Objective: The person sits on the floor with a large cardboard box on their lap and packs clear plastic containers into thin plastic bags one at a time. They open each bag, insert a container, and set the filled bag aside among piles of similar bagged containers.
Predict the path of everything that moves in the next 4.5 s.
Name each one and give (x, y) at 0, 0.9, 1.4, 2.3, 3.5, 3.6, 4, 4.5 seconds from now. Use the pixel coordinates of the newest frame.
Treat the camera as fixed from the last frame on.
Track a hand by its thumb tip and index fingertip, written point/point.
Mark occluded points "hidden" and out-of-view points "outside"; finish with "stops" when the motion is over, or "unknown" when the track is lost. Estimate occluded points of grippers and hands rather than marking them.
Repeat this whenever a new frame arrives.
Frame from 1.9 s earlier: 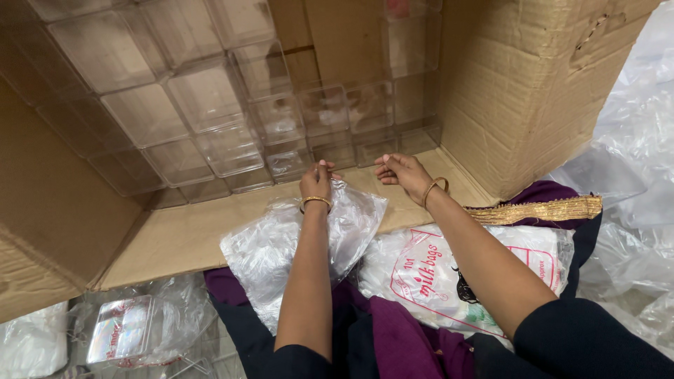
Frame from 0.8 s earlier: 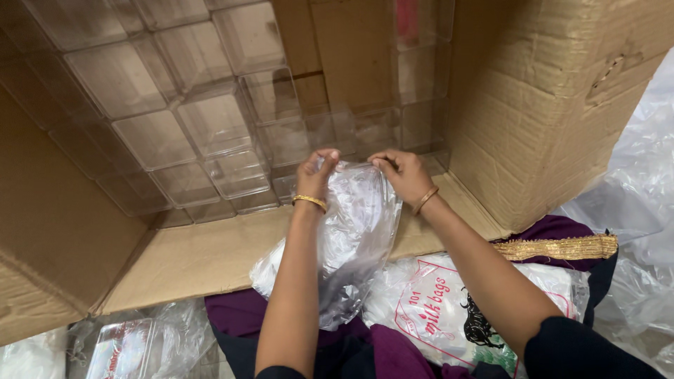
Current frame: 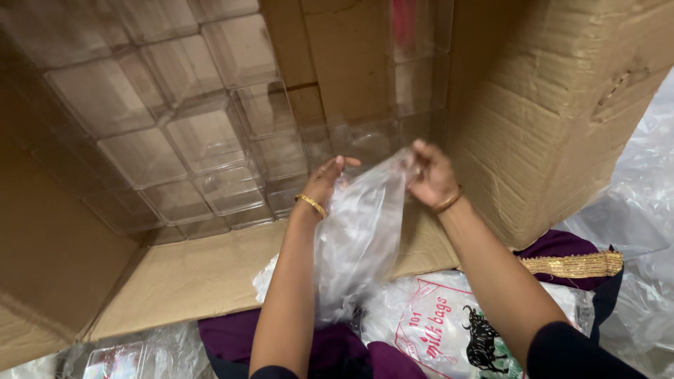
bunch of thin plastic bags: (270, 276) (289, 258) (290, 271) (297, 274) (341, 248) (322, 266) (327, 290) (305, 298)
thin clear plastic bag: (360, 226) (378, 212) (386, 235) (395, 234) (421, 181) stops
clear plastic container: (373, 141) (377, 143) (382, 172) (385, 197) (405, 210) stops
left hand: (338, 156)/(350, 158) (347, 153)/(346, 152) (348, 163)/(352, 153) (355, 166)/(354, 174) (308, 156)/(343, 164) (319, 159)/(343, 163) (341, 174)/(349, 176) (320, 169)/(318, 177)
right hand: (417, 140)/(412, 154) (416, 156)/(402, 134) (420, 165)/(412, 145) (407, 153)/(397, 158) (357, 197)/(353, 182) (364, 185)/(363, 182) (379, 169)/(379, 167) (414, 139)/(405, 143)

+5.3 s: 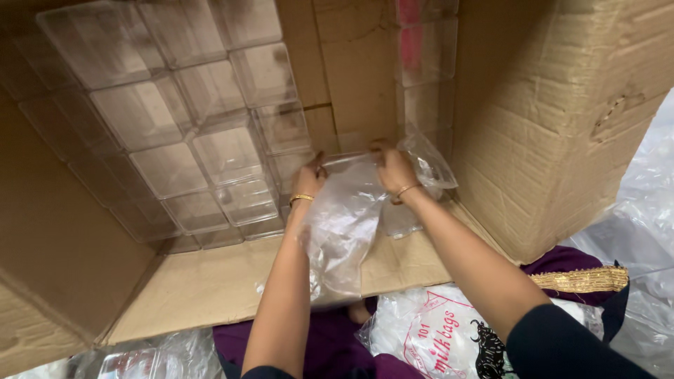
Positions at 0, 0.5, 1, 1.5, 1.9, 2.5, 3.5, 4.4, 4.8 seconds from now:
bunch of thin plastic bags: (312, 279) (256, 303) (241, 316) (246, 314) (251, 295) (317, 273) (310, 320) hidden hidden
thin clear plastic bag: (343, 221) (341, 248) (337, 239) (331, 250) (332, 281) (411, 211) (446, 205) stops
clear plastic container: (348, 158) (327, 193) (327, 197) (323, 218) (338, 273) (417, 232) (438, 227) stops
left hand: (326, 160)/(327, 138) (293, 185)/(295, 178) (297, 185)/(300, 174) (301, 189)/(303, 185) (326, 178)/(332, 187) (306, 178)/(326, 181) (327, 208)/(334, 212) (329, 231)/(330, 226) (322, 228)/(326, 219)
right hand: (378, 156)/(368, 138) (359, 179)/(349, 165) (350, 170)/(346, 166) (339, 177)/(341, 175) (324, 237)/(306, 238) (424, 220)/(421, 199) (342, 198)/(339, 191) (355, 207)/(345, 187) (345, 203)/(338, 177)

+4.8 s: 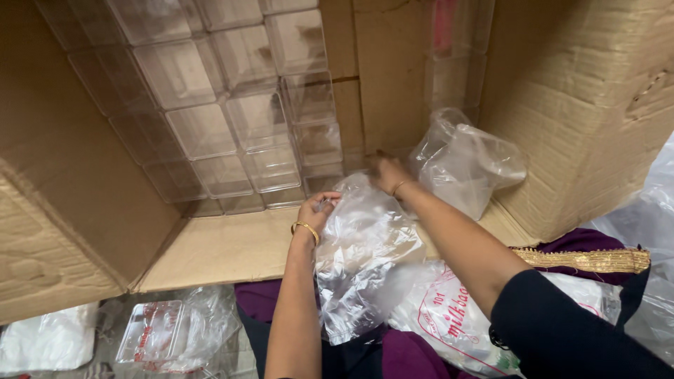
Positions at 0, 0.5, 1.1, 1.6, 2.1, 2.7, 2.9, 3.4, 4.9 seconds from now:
thin clear plastic bag: (363, 251) (360, 268) (351, 252) (361, 260) (348, 248) (344, 252) (345, 250) (345, 266) (350, 255)
clear plastic container: hidden hidden (353, 168) (326, 164) (316, 164) (321, 169) (324, 168) (334, 173) (326, 171)
left hand: (340, 198)/(344, 190) (356, 224)/(363, 223) (343, 184)/(339, 182) (322, 175)/(327, 161) (294, 177)/(327, 164) (293, 177)/(342, 173) (295, 176)/(344, 176) (309, 173)/(356, 186) (357, 185)/(333, 176)
right hand: (363, 175)/(357, 150) (376, 134)/(382, 118) (366, 180)/(362, 178) (341, 176)/(329, 150) (348, 138)/(342, 105) (369, 142)/(351, 113) (372, 134)/(369, 130) (358, 201)/(356, 169) (370, 205)/(352, 146)

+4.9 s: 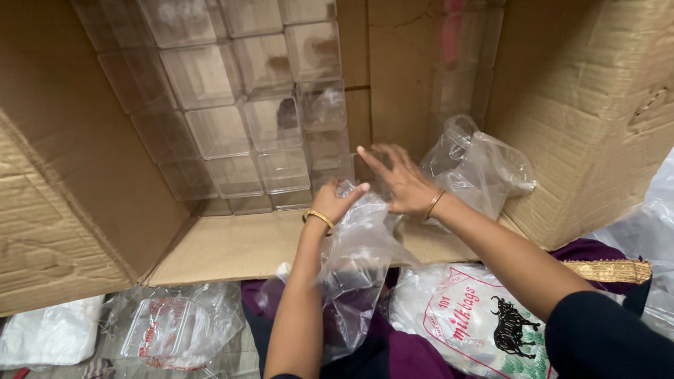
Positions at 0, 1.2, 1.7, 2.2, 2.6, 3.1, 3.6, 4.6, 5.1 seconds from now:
thin clear plastic bag: (356, 258) (351, 244) (349, 219) (341, 225) (338, 250) (343, 228) (351, 226) (346, 251) (428, 186)
clear plastic container: (335, 174) hidden hidden hidden (335, 189) (336, 191) (346, 202) (353, 262) (425, 206)
left hand: (365, 188)/(341, 180) (320, 154)/(337, 154) (320, 152)/(333, 149) (313, 164)/(324, 176) (307, 212)/(308, 225) (307, 182)/(307, 170) (326, 169)/(332, 173) (352, 167)/(355, 169) (320, 161)/(341, 163)
right hand: (378, 208)/(363, 149) (366, 144)/(343, 136) (356, 166)/(345, 152) (348, 165)/(342, 161) (408, 193)/(401, 205) (358, 175)/(349, 162) (366, 167)/(360, 172) (347, 204)/(339, 211) (433, 190)/(431, 182)

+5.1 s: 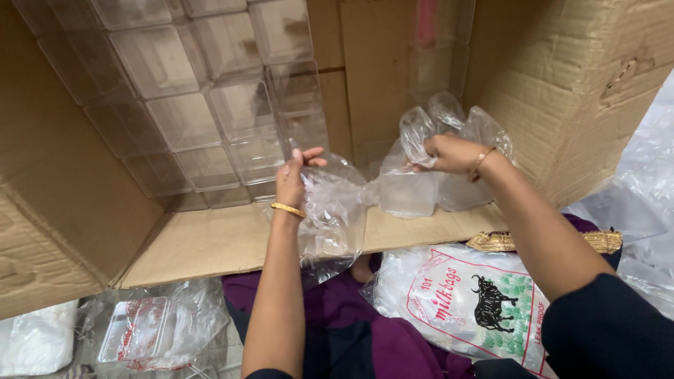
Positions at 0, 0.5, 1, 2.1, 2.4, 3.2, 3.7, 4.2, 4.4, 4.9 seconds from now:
thin clear plastic bag: (409, 168) (419, 146) stops
thin clear plastic bag: (332, 211) (338, 215) (338, 218) (263, 174) (254, 166) (304, 209) (430, 173) (431, 176) (424, 201) (429, 183)
clear plastic container: (242, 111) (242, 111) (242, 111) (238, 95) (238, 110) (308, 225) (426, 197) (426, 203) (423, 212) (430, 204)
left hand: (297, 149)/(320, 150) (285, 136)/(324, 136) (315, 151)/(320, 144) (210, 107)/(207, 82) (208, 109)/(203, 91) (286, 117)/(283, 123) (405, 104)/(401, 69) (372, 198)/(368, 205) (361, 228)/(356, 221) (398, 273)/(390, 263)
right hand: (414, 172)/(412, 164) (334, 177)/(324, 159) (349, 157)/(341, 153) (276, 83)/(253, 63) (278, 95)/(269, 85) (293, 177)/(284, 185) (435, 165)/(445, 109) (452, 165)/(447, 151) (441, 167)/(435, 153) (413, 274)/(403, 267)

